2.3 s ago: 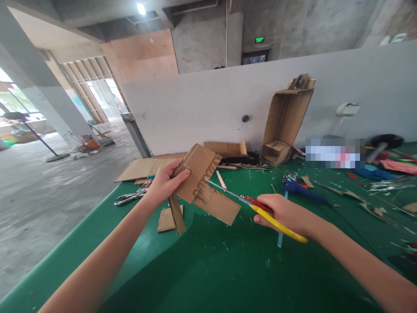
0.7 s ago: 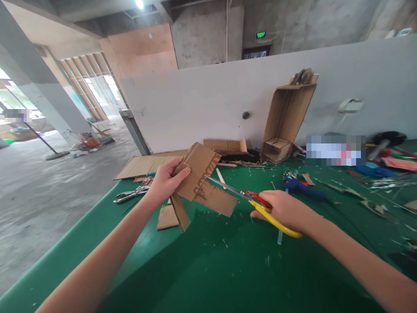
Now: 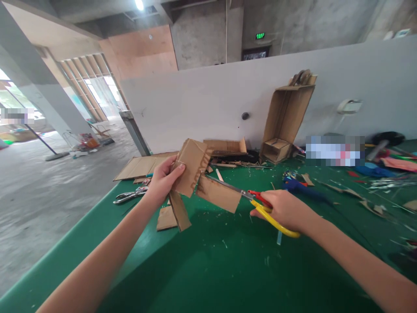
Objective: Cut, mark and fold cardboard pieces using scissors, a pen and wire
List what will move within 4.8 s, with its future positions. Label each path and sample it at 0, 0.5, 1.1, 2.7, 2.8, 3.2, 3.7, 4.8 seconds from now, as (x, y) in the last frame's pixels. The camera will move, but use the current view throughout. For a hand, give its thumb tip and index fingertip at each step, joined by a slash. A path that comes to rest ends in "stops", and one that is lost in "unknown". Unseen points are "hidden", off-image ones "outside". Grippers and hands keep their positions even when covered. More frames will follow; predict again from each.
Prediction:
scissors with red and yellow handles: (254, 201) (257, 192) stops
folded cardboard piece with printed lettering: (192, 168) (191, 166) (212, 175) (223, 191) stops
plain rectangular cardboard piece: (219, 194) (225, 181) (239, 193) (222, 243) stops
narrow cardboard strip: (179, 210) (176, 220) (203, 232) (145, 178) (146, 183) hidden hidden hidden
left hand: (185, 166)/(187, 158) (187, 167)/(187, 157) (214, 180)/(208, 166) (136, 175)/(133, 180) (138, 178)/(135, 182) unknown
right hand: (250, 210)/(267, 211) (262, 186)/(258, 184) (236, 188)/(243, 185) (229, 222)/(219, 206) (229, 223)/(220, 207) (229, 226)/(222, 212) (245, 215)/(236, 202) (248, 235)/(242, 229)

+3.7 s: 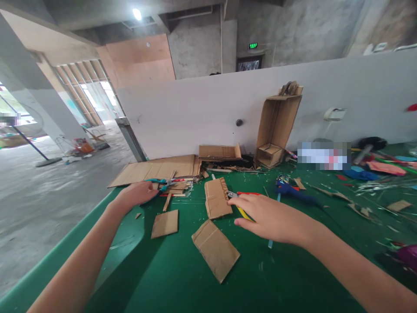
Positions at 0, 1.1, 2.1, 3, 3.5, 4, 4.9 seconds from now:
scissors with red and yellow handles: (242, 201) (242, 201) (248, 209) (278, 198) (285, 200) (285, 196) (287, 200)
folded cardboard piece with printed lettering: (218, 197) (218, 197) (227, 204) (233, 206) (243, 210) (245, 210) (237, 239)
plain rectangular cardboard piece: (216, 250) (216, 250) (216, 250) (198, 246) (199, 238) (188, 223) (209, 213)
left hand: (158, 192)/(152, 193) (158, 187)/(160, 185) (220, 205)/(210, 194) (220, 197)/(224, 193) (216, 217)/(212, 218) (197, 204)/(201, 206) (206, 201)/(210, 184)
right hand: (237, 221)/(229, 208) (241, 240)/(236, 235) (255, 213)/(249, 198) (263, 194)/(255, 198) (255, 201)/(252, 192) (258, 198)/(256, 195) (270, 196)/(264, 201)

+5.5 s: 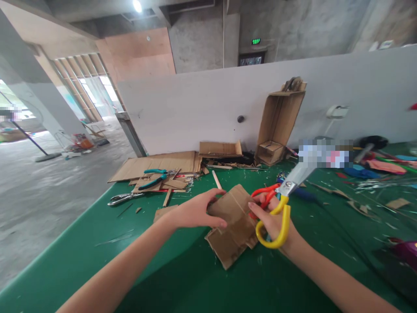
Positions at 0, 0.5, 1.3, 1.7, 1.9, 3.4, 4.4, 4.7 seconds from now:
scissors with red and yellow handles: (282, 197) (269, 197) (260, 201) (259, 202) (260, 203) (260, 207) (259, 207) (260, 202)
plain rectangular cardboard piece: (233, 214) (214, 170) (213, 166) (216, 168) (217, 169) (221, 174) (227, 192) (216, 184)
left hand: (230, 226)/(230, 199) (211, 179)/(207, 172) (207, 175)/(203, 175) (210, 178)/(202, 181) (211, 179)/(202, 182) (216, 184)/(208, 185) (225, 195)/(218, 194) (216, 189)/(210, 185)
right hand: (247, 202)/(260, 203) (254, 207)/(247, 206) (251, 210)/(259, 214) (251, 211)/(258, 214) (253, 210)/(260, 213) (251, 212)/(262, 220) (249, 211)/(267, 224) (255, 214)/(268, 217)

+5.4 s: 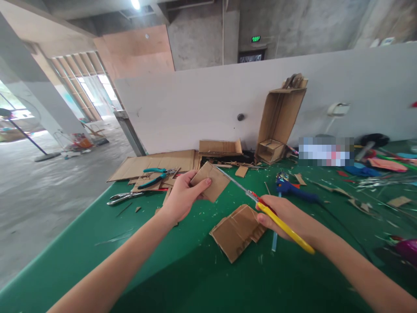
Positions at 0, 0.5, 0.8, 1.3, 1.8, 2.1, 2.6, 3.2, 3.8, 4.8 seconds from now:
plain rectangular cardboard piece: (210, 182) (211, 181) (213, 183) (211, 184) (209, 185) (213, 188) (215, 187) (218, 192) (216, 192) (215, 193)
left hand: (213, 180)/(213, 176) (211, 178)/(211, 175) (214, 181)/(213, 177) (212, 182)/(213, 180) (214, 184)/(213, 183) (218, 187)/(216, 188) (216, 184)/(215, 183) (219, 189)/(217, 192) stops

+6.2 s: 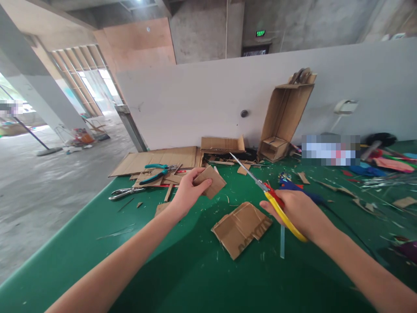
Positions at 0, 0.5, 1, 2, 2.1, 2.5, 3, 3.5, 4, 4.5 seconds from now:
scissors with red and yellow handles: (268, 194) (274, 188) (272, 189) (265, 202) (264, 201) (265, 203) stops
folded cardboard piece with printed lettering: (240, 229) (240, 229) (233, 213) (220, 167) (220, 166) (224, 169) stops
plain rectangular cardboard piece: (210, 182) (205, 205) stops
left hand: (212, 180)/(210, 172) (209, 184)/(209, 182) (235, 219)/(225, 213) (207, 173)/(204, 164) (208, 173)/(201, 166) (212, 175)/(204, 171) (211, 175)/(204, 171) (213, 176)/(205, 172) stops
right hand: (262, 202)/(276, 210) (266, 193)/(274, 205) (264, 194)/(270, 202) (261, 214)/(263, 211) (260, 214)/(262, 213) (261, 216)/(262, 215) (260, 216)/(261, 214) (259, 215)/(266, 218) (257, 212)/(272, 221) (257, 215)/(272, 222)

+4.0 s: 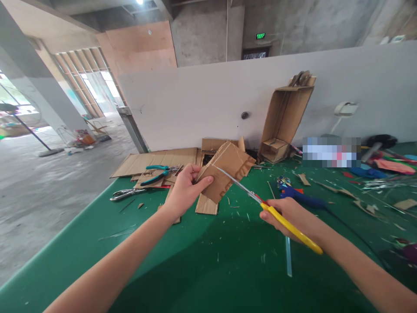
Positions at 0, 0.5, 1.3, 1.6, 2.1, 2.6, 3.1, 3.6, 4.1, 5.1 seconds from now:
scissors with red and yellow handles: (264, 205) (265, 207) (265, 208) (265, 211) (264, 208) (264, 208) (263, 208) (276, 192) (273, 195) (272, 198)
folded cardboard piece with printed lettering: (225, 171) (226, 172) (227, 175) (230, 179) (231, 178) (229, 178) (224, 178) (208, 177) (231, 213) (214, 185)
left hand: (212, 177)/(205, 174) (213, 178)/(205, 176) (215, 180)/(207, 178) (218, 183)/(209, 180) (219, 182)/(210, 180) (219, 182)/(210, 180) (217, 182)/(208, 178) (198, 166)/(200, 156) (224, 192)/(222, 175) (213, 179)/(212, 174)
right hand: (257, 214)/(272, 222) (258, 217)/(272, 223) (258, 217)/(273, 223) (257, 221)/(270, 224) (256, 216)/(272, 222) (255, 215)/(272, 222) (254, 219)/(271, 221) (268, 197)/(258, 205) (253, 206)/(255, 206) (269, 208)/(262, 209)

